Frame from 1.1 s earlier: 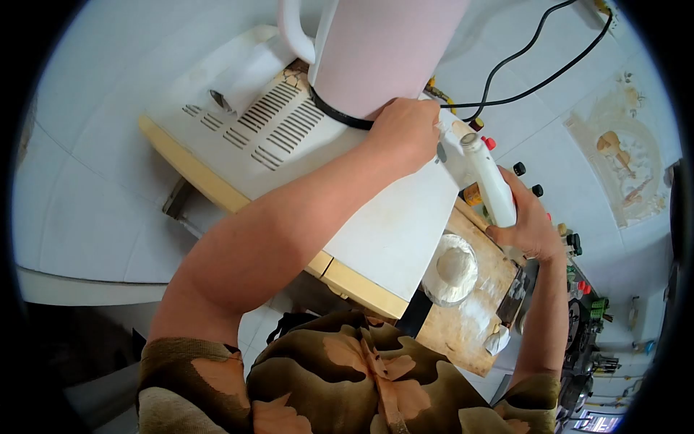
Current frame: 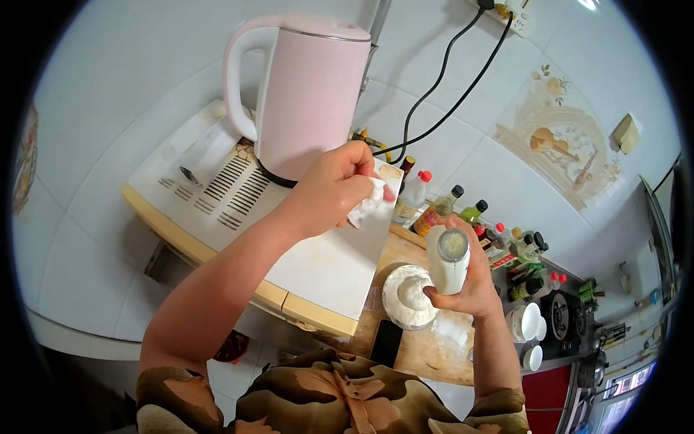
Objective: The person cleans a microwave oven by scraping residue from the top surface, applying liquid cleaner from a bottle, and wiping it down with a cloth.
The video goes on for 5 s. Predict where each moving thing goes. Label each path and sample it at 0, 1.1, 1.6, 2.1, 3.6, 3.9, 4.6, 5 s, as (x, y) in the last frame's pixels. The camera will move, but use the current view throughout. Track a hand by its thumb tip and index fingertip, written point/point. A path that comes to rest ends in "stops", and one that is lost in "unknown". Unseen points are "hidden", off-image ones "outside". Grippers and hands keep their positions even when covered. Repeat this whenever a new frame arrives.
white cleaner bottle: (448, 260) (440, 274) (438, 271) (427, 270) (420, 233) (420, 231) (423, 226) (421, 221)
crumpled white wiping cloth: (368, 202) (406, 247) (400, 247) (395, 246) (390, 247) (390, 243) (396, 239) (396, 235)
left hand: (371, 185)/(371, 179) (430, 286)/(456, 240) (419, 282)/(436, 232) (421, 282)/(423, 243) (421, 260)/(428, 204) (421, 258)/(432, 201) (431, 254)/(436, 196) (431, 252)/(431, 191)
right hand: (428, 292)/(445, 221) (421, 304)/(426, 237) (423, 314)/(418, 244) (425, 314)/(412, 250) (376, 237)/(445, 194) (377, 238)/(445, 194) (376, 242)/(452, 188) (375, 241)/(440, 184)

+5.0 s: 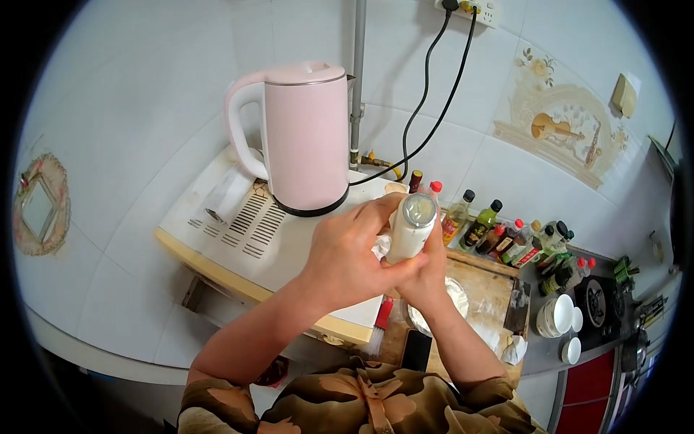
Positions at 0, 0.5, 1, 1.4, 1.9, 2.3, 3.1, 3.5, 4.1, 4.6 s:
white cleaner bottle: (410, 230) (415, 217) (415, 210) (451, 207) (437, 218) (428, 217) (423, 223) stops
crumpled white wiping cloth: (382, 245) (381, 230) (377, 217) (347, 202) (366, 199) (360, 201) (359, 205) (360, 205) stops
left hand: (418, 257)/(406, 202) (420, 248)/(404, 196) (406, 222)/(394, 192) (353, 205)/(357, 186) (357, 202)/(360, 192) (355, 206)/(358, 193) (353, 209)/(357, 194) (354, 209)/(357, 196) (356, 209)/(356, 203) (357, 209)/(357, 203)
right hand: (377, 254)/(426, 193) (391, 255)/(410, 202) (380, 258)/(408, 209) (441, 249)/(454, 202) (444, 248)/(441, 213) (438, 244)/(433, 214) (439, 246)/(431, 217) stops

